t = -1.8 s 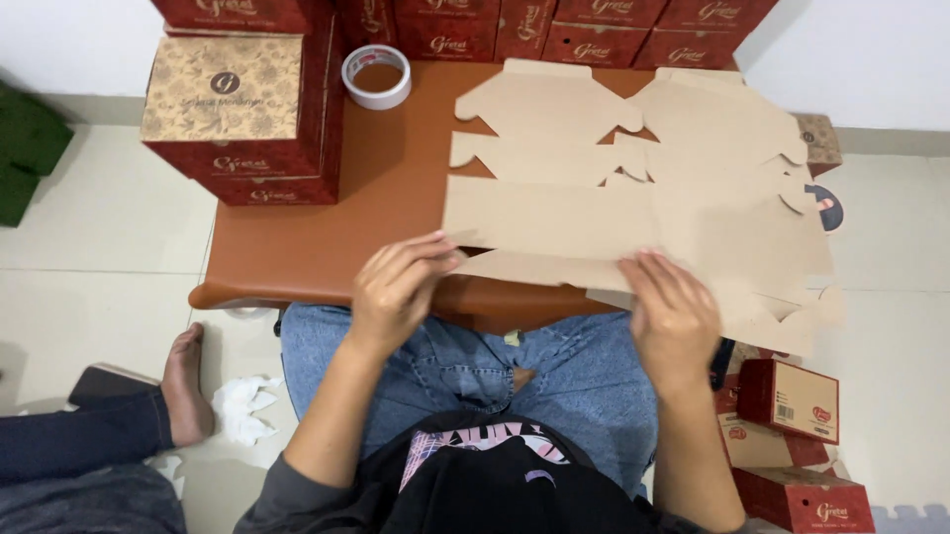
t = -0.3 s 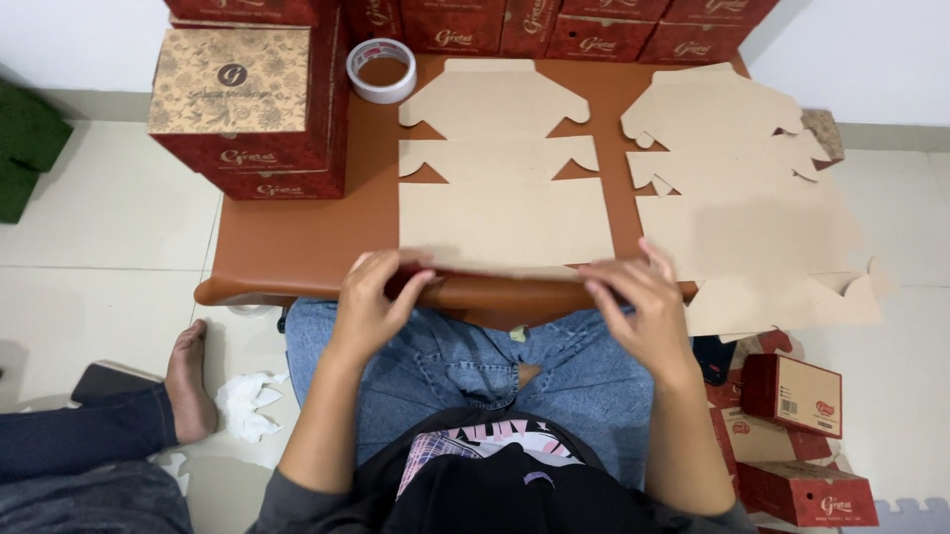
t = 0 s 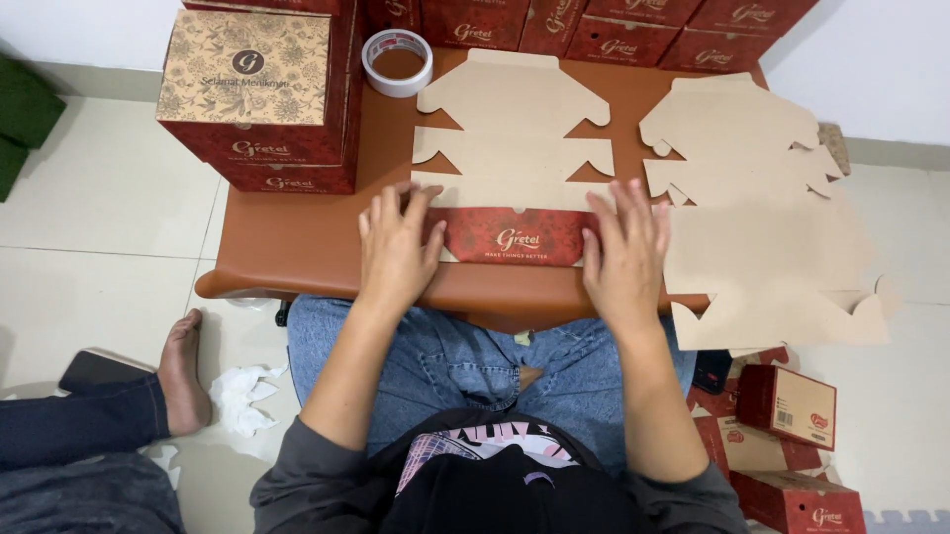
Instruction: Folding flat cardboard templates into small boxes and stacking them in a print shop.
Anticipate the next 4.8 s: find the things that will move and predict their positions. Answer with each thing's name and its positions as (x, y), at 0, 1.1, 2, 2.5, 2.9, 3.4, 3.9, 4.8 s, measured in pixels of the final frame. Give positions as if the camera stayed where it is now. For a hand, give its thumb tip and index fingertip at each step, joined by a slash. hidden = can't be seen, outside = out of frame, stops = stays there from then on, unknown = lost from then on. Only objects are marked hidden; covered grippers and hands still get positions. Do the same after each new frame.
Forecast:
red and tan cardboard box template: (514, 166) (506, 168) (511, 228) (512, 212) (514, 215) (510, 212) (556, 173) (504, 218)
left hand: (439, 229)/(439, 193) (480, 324)/(481, 233) (415, 279)/(420, 273) (431, 234)/(408, 209) (432, 234)/(425, 195) (460, 218)/(431, 132) (459, 180)/(466, 170) (446, 220)/(427, 189)
right hand: (586, 230)/(590, 197) (531, 277)/(550, 213) (611, 296)/(621, 271) (583, 245)/(596, 206) (434, 262)/(447, 201) (542, 223)/(575, 173) (617, 165)/(629, 165) (562, 234)/(554, 200)

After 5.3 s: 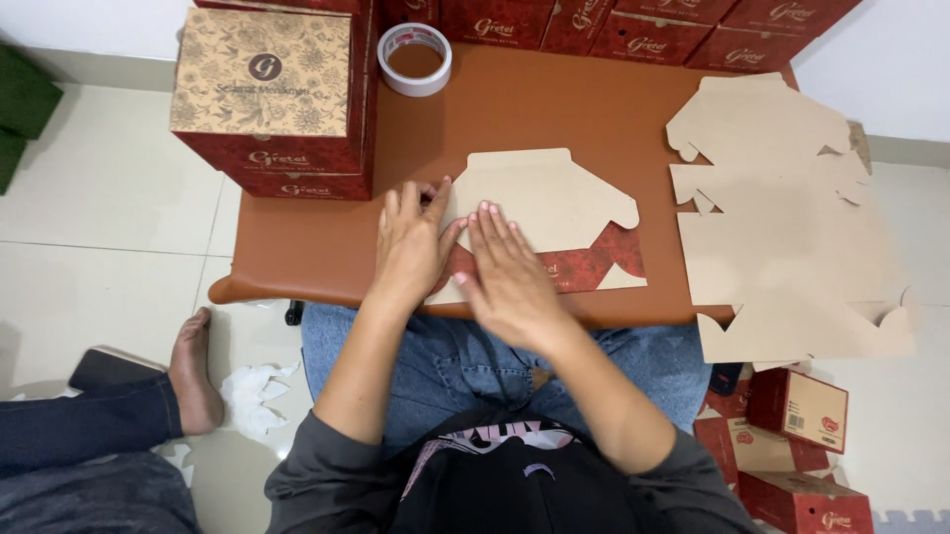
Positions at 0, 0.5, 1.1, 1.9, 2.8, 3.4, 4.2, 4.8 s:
red and tan cardboard box template: (531, 225) (514, 224) (540, 225) (527, 228) (551, 190) (587, 214) (575, 221) (572, 208)
left hand: (463, 223)/(449, 184) (480, 194)/(477, 160) (465, 233)/(440, 143) (480, 223)/(430, 170) (473, 156)/(462, 135) (459, 257)/(402, 200) (663, 314)/(672, 278) (595, 286)/(609, 270)
right hand: (459, 279)/(472, 220) (546, 189)/(544, 153) (478, 213)/(454, 166) (593, 227)/(623, 194) (525, 324)/(512, 252) (727, 276)/(700, 272) (665, 302)/(679, 261) (682, 291)/(684, 263)

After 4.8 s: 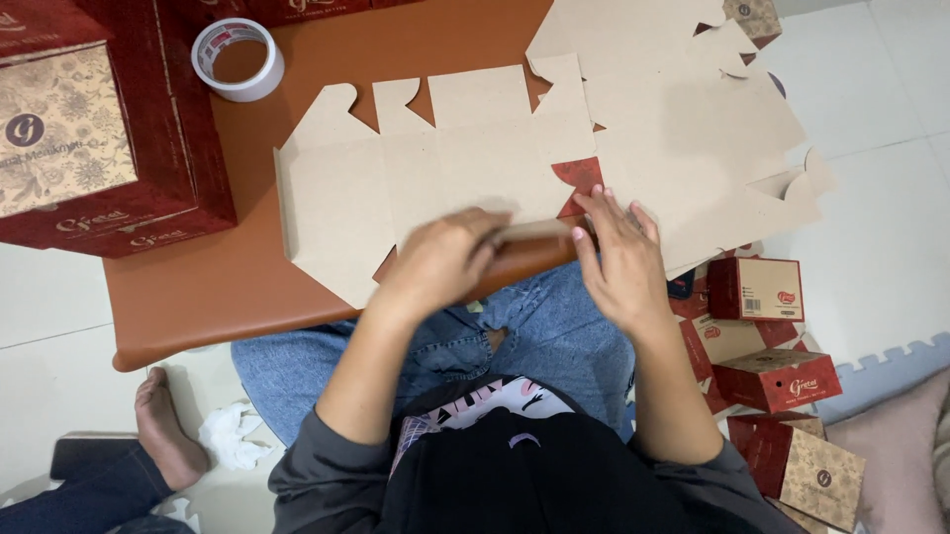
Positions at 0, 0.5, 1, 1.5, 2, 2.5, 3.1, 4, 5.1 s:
red and tan cardboard box template: (442, 171) (441, 165) (443, 161) (443, 166) (437, 161) (426, 159) (421, 170) (423, 166) (433, 142)
left hand: (486, 248)/(500, 225) (473, 221)/(478, 209) (424, 215)/(467, 200) (377, 326)/(391, 244) (402, 231)/(389, 205) (364, 236)/(367, 213) (337, 288)/(321, 261) (285, 247)/(308, 220) (341, 166)/(291, 109)
right hand: (576, 230)/(576, 198) (550, 215)/(549, 192) (450, 261)/(467, 206) (452, 302)/(437, 228) (459, 232)/(451, 212) (397, 268)/(382, 220) (384, 296)/(364, 243) (323, 310)/(307, 256) (451, 312)/(460, 278)

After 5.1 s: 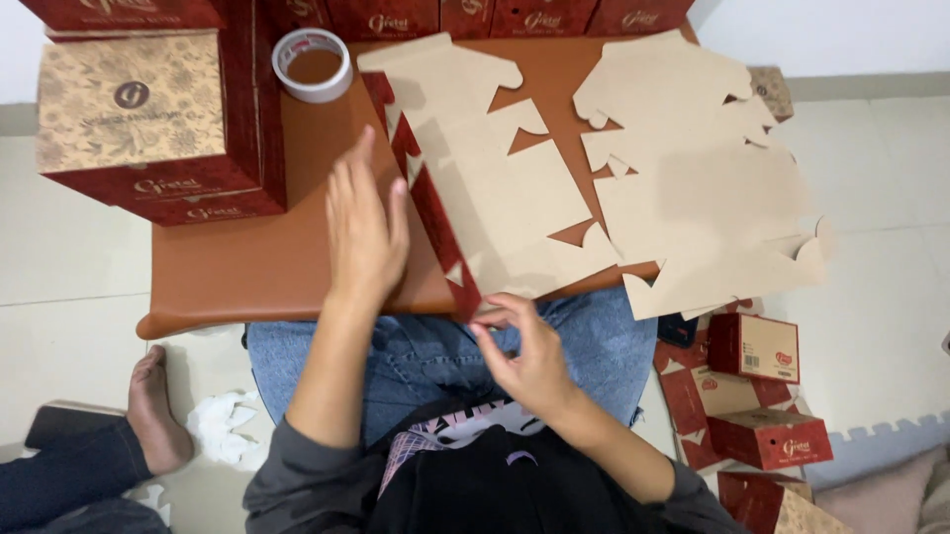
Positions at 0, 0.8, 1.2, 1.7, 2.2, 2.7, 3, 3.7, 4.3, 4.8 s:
red and tan cardboard box template: (482, 175) (480, 184) (478, 185) (462, 174) (449, 177) (453, 177) (451, 178) (458, 176) (459, 174) (441, 168)
left hand: (403, 185)/(371, 132) (484, 283)/(475, 227) (474, 274)/(474, 228) (493, 283)/(455, 222) (496, 290)/(490, 225) (497, 292)/(489, 228) (498, 290)/(490, 230) (498, 288)/(491, 225) (499, 281)/(486, 217) (387, 201)/(423, 140)
right hand: (477, 329)/(491, 297) (524, 320)/(521, 284) (531, 274)/(518, 260) (522, 266)/(530, 231) (503, 219)/(486, 189) (531, 135)/(533, 128) (477, 184)/(473, 159) (491, 132)/(510, 106) (465, 94)/(472, 66) (513, 199)/(524, 143)

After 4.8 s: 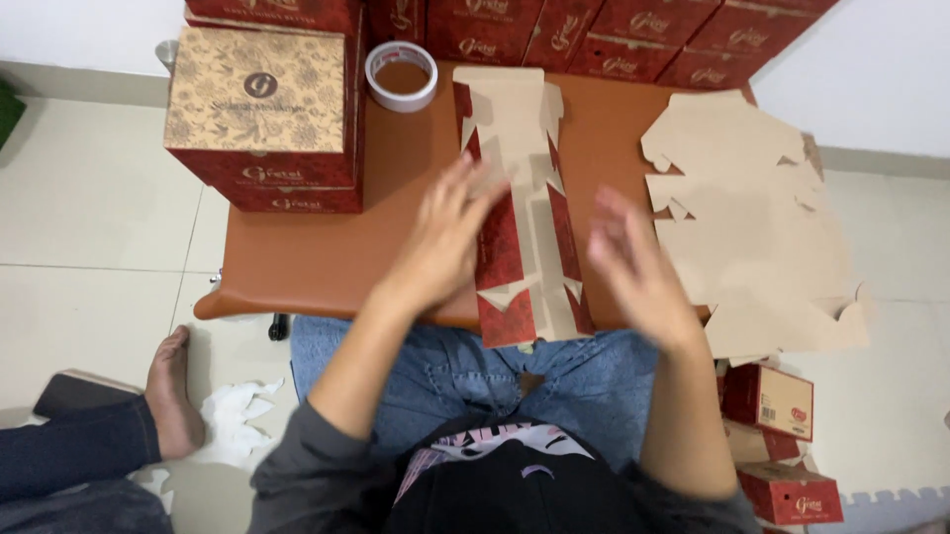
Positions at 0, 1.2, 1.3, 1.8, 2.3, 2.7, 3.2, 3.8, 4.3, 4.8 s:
red and tan cardboard box template: (520, 205) (509, 268) (502, 268) (508, 259) (508, 257) (506, 257) (576, 247) (542, 233) (525, 235) (521, 230)
left hand: (460, 229)/(509, 178) (559, 317)/(565, 298) (572, 311)/(580, 298) (570, 306)/(579, 304) (585, 310)/(581, 315) (586, 325)/(588, 323) (556, 318)/(566, 331) (539, 367)/(541, 330) (488, 339)/(483, 341) (492, 314)/(494, 311)
right hand: (593, 243)/(605, 192) (659, 324)/(673, 323) (656, 324)/(671, 331) (637, 313)/(636, 310) (634, 315)/(631, 317) (616, 328)/(609, 331) (694, 313)/(681, 303) (563, 323)/(558, 303) (530, 304)/(536, 306) (529, 296)/(517, 295)

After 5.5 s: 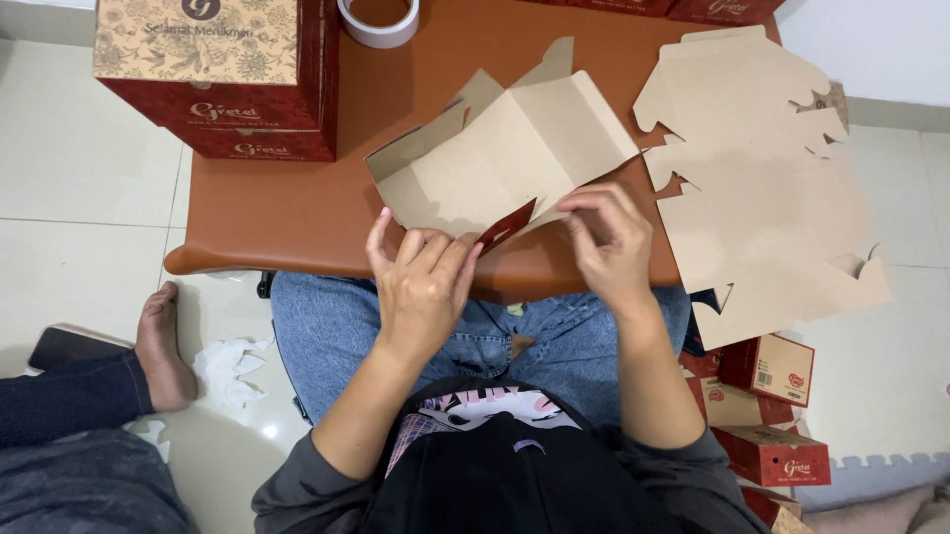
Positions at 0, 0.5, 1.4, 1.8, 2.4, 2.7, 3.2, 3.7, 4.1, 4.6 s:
red and tan cardboard box template: (497, 163) (487, 159) (496, 167) (493, 157) (500, 154) (498, 155) (489, 151) (493, 163) (488, 153) (499, 142)
left hand: (473, 242)/(473, 236) (476, 245)/(476, 241) (470, 263)/(495, 241) (435, 220)/(444, 222) (469, 209)/(459, 216) (482, 216)/(482, 218) (467, 218)/(472, 209) (442, 171)/(454, 157) (394, 32)/(413, 63) (442, 68)/(426, 36)
right hand: (564, 211)/(560, 210) (532, 214)/(521, 225) (615, 185)/(584, 166) (527, 253)/(529, 250) (530, 245)/(532, 247) (529, 246)/(532, 248) (539, 252)/(543, 199) (581, 244)/(570, 208) (618, 48)/(578, 66) (592, 57)/(593, 35)

